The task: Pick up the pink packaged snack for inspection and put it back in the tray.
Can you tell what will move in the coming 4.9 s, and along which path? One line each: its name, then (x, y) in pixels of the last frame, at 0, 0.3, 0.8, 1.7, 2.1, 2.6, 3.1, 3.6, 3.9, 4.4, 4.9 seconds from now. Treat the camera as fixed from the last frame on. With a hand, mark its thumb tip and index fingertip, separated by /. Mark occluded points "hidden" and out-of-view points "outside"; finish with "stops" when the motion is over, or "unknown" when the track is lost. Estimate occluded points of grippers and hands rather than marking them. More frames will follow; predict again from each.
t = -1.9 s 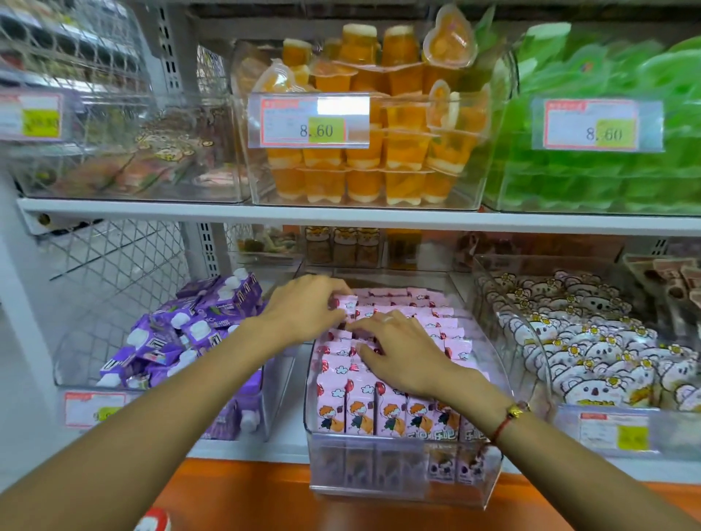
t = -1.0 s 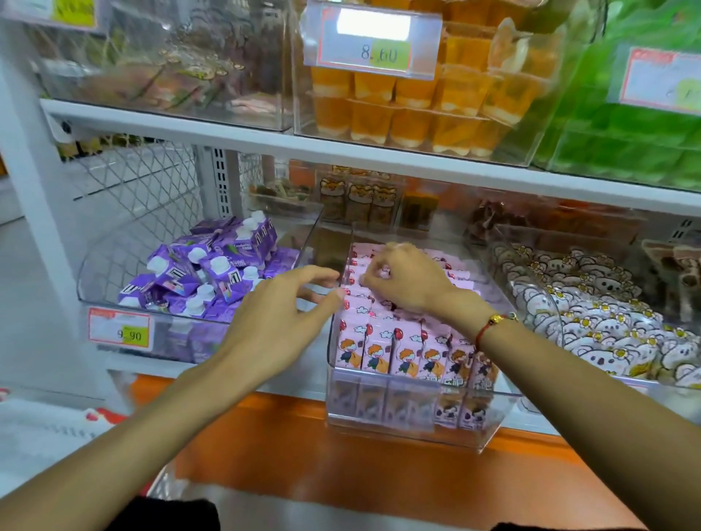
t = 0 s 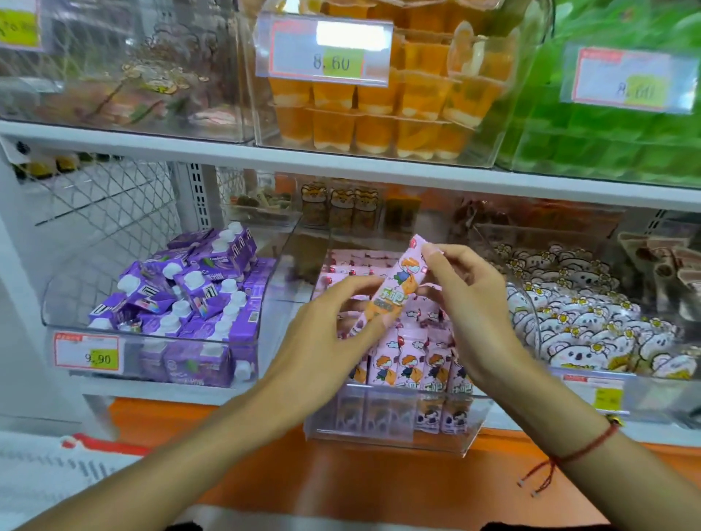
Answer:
pink packaged snack bar: (394, 288) (399, 273) (402, 284) (382, 275) (403, 298) (385, 256) (363, 238) (321, 253) (338, 264) (329, 282) hidden
left hand: (392, 312)/(396, 281) (396, 303)/(398, 271) (396, 307)/(397, 263) (366, 294)/(376, 254) (404, 292)/(397, 282) (385, 278)/(376, 248) (373, 247)/(357, 219) (321, 260)/(323, 229) (337, 271)/(346, 247) (337, 311)/(316, 261) (324, 313)/(317, 291)
right hand: (426, 248)/(416, 253) (432, 236)/(405, 246) (410, 256)/(406, 254) (389, 303)/(384, 250) (406, 261)/(404, 274) (400, 262)/(396, 241) (365, 272)/(367, 229) (339, 303)/(332, 280) (345, 305)/(333, 281) (346, 292)/(337, 274) (329, 299)/(335, 298)

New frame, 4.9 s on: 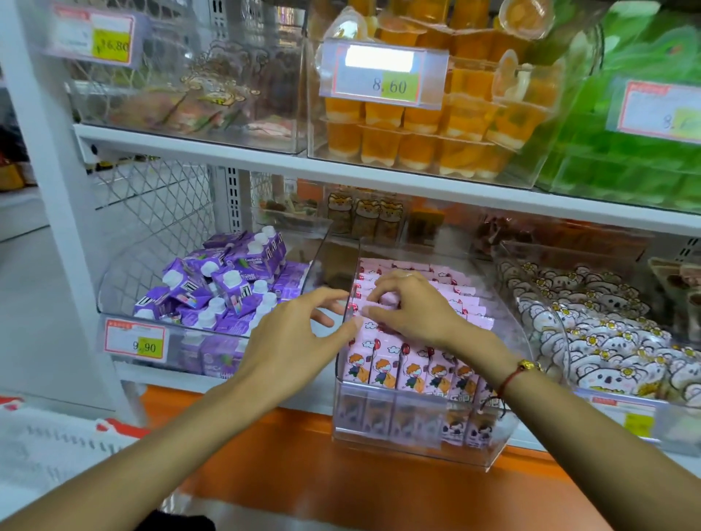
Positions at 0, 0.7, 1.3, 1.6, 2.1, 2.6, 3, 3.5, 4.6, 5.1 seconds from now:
pink packaged snack bar: (365, 309) (416, 286) (412, 266) (418, 265) (404, 276) (409, 282) (379, 253) (385, 258) (368, 281) (363, 304)
left hand: (360, 317)/(353, 296) (408, 292)/(413, 269) (408, 290)/(411, 268) (408, 298)/(408, 259) (416, 295)/(414, 258) (401, 316)/(411, 266) (396, 275)/(376, 250) (374, 253)/(359, 228) (367, 276)/(381, 250) (354, 302)/(353, 281)
right hand: (360, 305)/(365, 304) (448, 249)/(439, 250) (429, 259)/(416, 253) (430, 272)/(416, 249) (420, 279)/(415, 267) (413, 308)/(412, 265) (401, 305)/(403, 261) (429, 273)/(421, 258) (364, 347)/(361, 310) (376, 310)/(366, 283)

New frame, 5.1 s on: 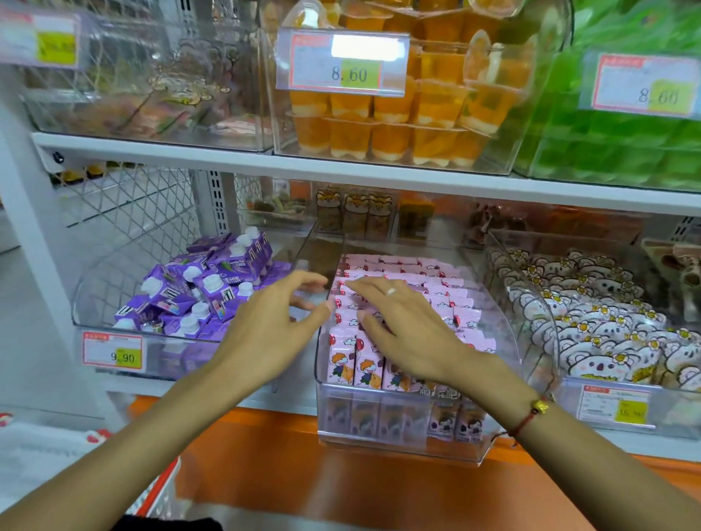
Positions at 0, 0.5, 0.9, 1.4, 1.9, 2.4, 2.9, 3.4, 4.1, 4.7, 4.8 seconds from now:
pink packaged snack bar: hidden (349, 319) (377, 269) (392, 278) (411, 298) (409, 294) (400, 288) (368, 254) (366, 268) (332, 273) (337, 281)
left hand: (333, 302)/(332, 280) (331, 316)/(333, 295) (343, 278)/(342, 247) (380, 298)/(385, 275) (410, 331)/(401, 290) (407, 315)/(404, 288) (391, 307)/(397, 279) (376, 279)/(368, 261) (355, 263)/(343, 242) (347, 274)/(333, 249) (355, 283)/(342, 259)
right hand: (357, 309)/(348, 282) (350, 315)/(354, 310) (414, 236)/(410, 240) (439, 252)/(415, 255) (417, 283)/(412, 289) (409, 290)/(408, 269) (409, 302)/(406, 272) (382, 328)/(403, 248) (413, 271)/(400, 280) (338, 345)/(337, 320) (342, 349)/(342, 328)

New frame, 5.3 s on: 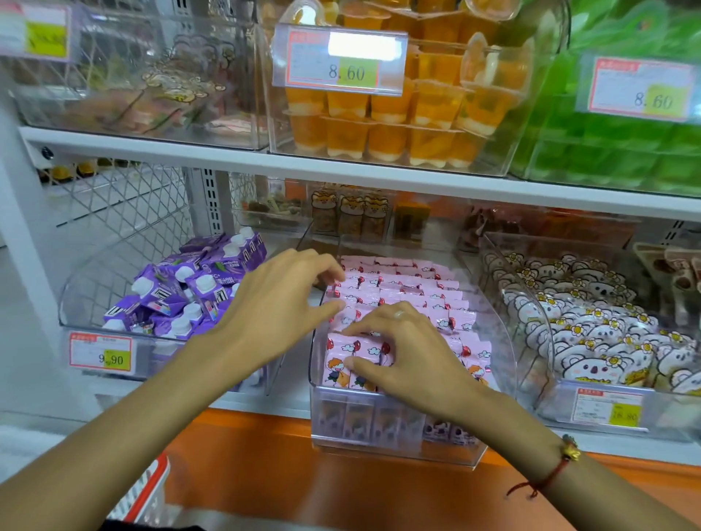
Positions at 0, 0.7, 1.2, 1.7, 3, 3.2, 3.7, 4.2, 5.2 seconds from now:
pink packaged snack bar: (337, 362) (337, 357) (346, 275) (381, 290) (405, 289) (404, 314) (387, 294) (367, 281) (344, 327)
left hand: (353, 303)/(347, 276) (349, 343)/(343, 322) (342, 238)/(336, 218) (367, 287)/(352, 259) (410, 311)/(398, 273) (403, 305)/(413, 309) (384, 318)/(394, 275) (368, 280)/(323, 224) (354, 308)/(350, 284)
right hand: (343, 353)/(338, 325) (368, 358)/(365, 325) (394, 282)/(366, 271) (390, 292)/(371, 284) (410, 282)/(410, 264) (409, 281)/(402, 277) (398, 309)/(399, 266) (393, 310)/(382, 288) (358, 354)/(352, 328)

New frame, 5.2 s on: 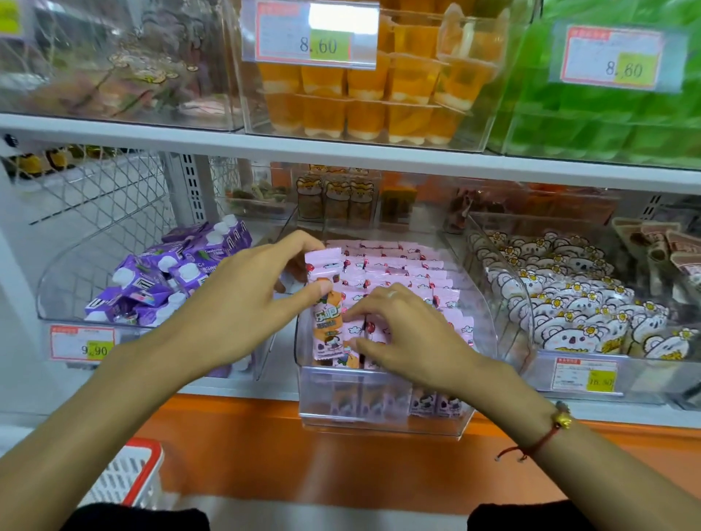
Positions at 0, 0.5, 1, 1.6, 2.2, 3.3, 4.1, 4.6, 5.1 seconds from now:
pink packaged snack bar: (326, 305) (326, 337) (321, 344) stops
pink packaged snack bar: hidden hidden hidden (344, 247) (362, 221) (376, 257) (379, 257) (384, 258) (375, 258)
left hand: (335, 287)/(332, 264) (335, 336)/(348, 276) (306, 297)/(311, 268) (316, 280)/(316, 265) (315, 279)/(315, 268) (382, 272)/(376, 234) (382, 269)/(387, 239) (381, 257)/(371, 241) (377, 280)/(377, 242)
right hand: (344, 334)/(338, 309) (350, 330)/(347, 315) (331, 339)/(317, 317) (350, 242)/(353, 248) (379, 201)/(375, 201) (403, 231)/(374, 241) (390, 245)/(392, 239) (393, 243)/(388, 229) (390, 259)/(381, 228)

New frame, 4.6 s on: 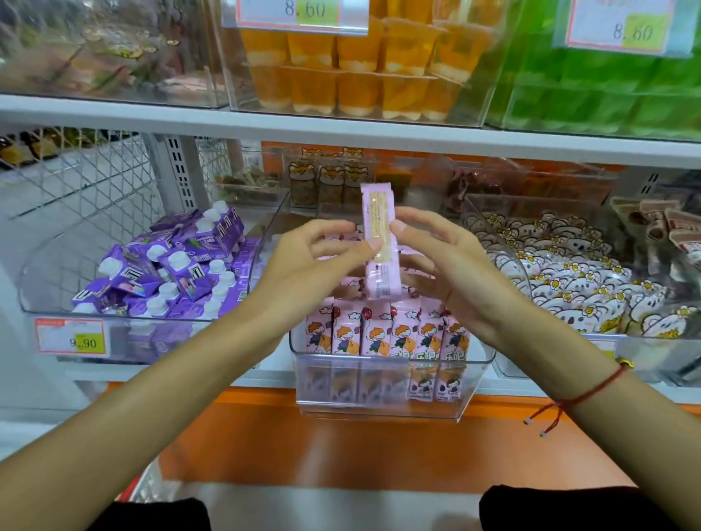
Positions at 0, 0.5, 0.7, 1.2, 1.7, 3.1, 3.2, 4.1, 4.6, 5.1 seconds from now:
pink packaged snack bar: (380, 241) (371, 241) (350, 210) (380, 232) (325, 203) hidden hidden hidden hidden hidden
pink packaged snack bar: hidden hidden hidden hidden hidden hidden hidden (339, 222) (376, 241) (394, 244)
left hand: (378, 239)/(366, 223) (374, 263)/(373, 224) (360, 221)/(343, 212) (361, 255)/(371, 208) (320, 209)/(311, 201) (347, 227)/(355, 229) (346, 225)/(357, 228) (321, 184)/(323, 182) (378, 264)/(375, 232) (383, 265)/(389, 235)
right hand: (390, 225)/(384, 211) (387, 241)/(377, 210) (386, 242)/(386, 210) (422, 212)/(404, 223) (365, 243)/(352, 232) (360, 276)/(355, 248) (363, 276)/(356, 249) (354, 239)/(358, 210) (370, 242)/(365, 244) (397, 234)/(395, 219)

